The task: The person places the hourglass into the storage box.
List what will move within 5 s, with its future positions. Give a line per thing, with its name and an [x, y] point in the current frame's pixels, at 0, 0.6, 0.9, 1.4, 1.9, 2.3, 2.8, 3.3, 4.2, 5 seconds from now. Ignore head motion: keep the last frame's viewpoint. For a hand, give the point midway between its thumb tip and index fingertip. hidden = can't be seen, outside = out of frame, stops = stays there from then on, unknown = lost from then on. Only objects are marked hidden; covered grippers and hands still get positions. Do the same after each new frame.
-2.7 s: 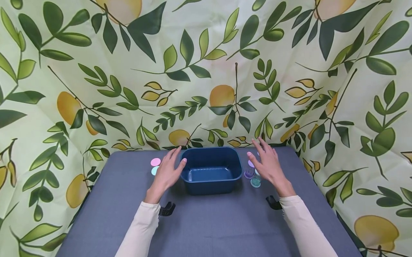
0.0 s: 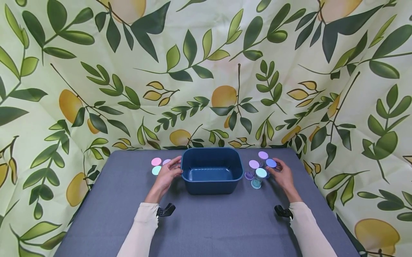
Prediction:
blue hourglass: [268, 168] [274, 168] [279, 165] [281, 157] [278, 152] [272, 149] [256, 147] [238, 146] [213, 147] [200, 155]
right hand: [274, 164] [281, 162] [286, 159] [288, 151] [284, 145] [277, 142] [261, 140] [242, 139] [216, 141] [200, 150]

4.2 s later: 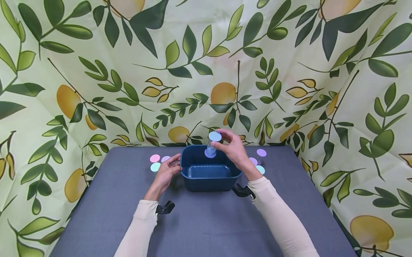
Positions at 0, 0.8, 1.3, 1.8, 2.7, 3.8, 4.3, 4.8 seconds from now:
blue hourglass: [212, 144] [199, 152] [195, 157] [194, 161] [193, 164] stops
right hand: [215, 138] [199, 147] [195, 152] [194, 157] [192, 161] [195, 159] [203, 153] [214, 150]

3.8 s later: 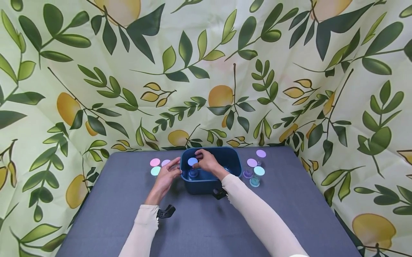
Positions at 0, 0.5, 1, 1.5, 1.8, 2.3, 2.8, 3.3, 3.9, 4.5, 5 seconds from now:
right hand: [195, 161] [202, 155] [213, 152] [229, 150] [242, 149] [257, 153] [265, 161] [266, 168] [263, 172] stops

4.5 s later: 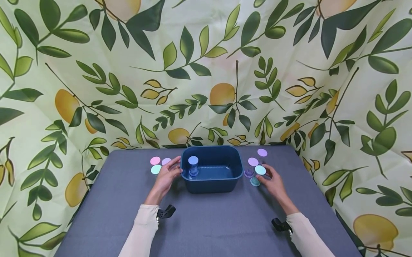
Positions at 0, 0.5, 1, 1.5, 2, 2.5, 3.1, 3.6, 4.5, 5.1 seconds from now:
mint green hourglass: [257, 176] [258, 176] [259, 176] [261, 176] [261, 171] [258, 164] [250, 155] [239, 152] [218, 153] [210, 155]
right hand: [263, 172] [263, 173] [265, 173] [267, 171] [266, 166] [263, 158] [255, 149] [242, 147] [220, 148] [211, 150]

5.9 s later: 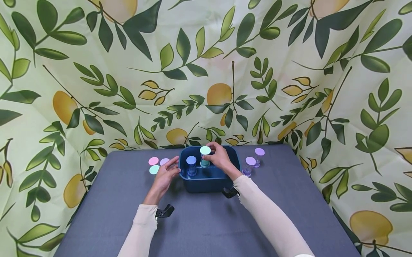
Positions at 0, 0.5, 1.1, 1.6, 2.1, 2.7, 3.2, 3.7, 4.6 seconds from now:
mint green hourglass: [205, 157] [204, 160] [205, 162] stops
right hand: [206, 153] [205, 156] [205, 159] [205, 160] [205, 162] [205, 162] [205, 161] [210, 154] [233, 148]

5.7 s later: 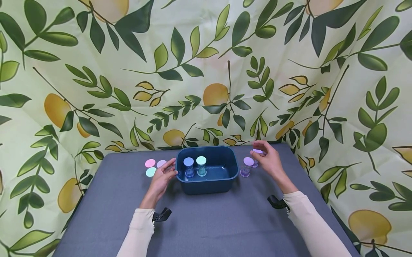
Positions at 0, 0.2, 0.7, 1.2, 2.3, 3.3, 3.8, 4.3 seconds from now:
right hand: [255, 148] [258, 148] [264, 148] [266, 149] [262, 152] [261, 153] [262, 153] [265, 151]

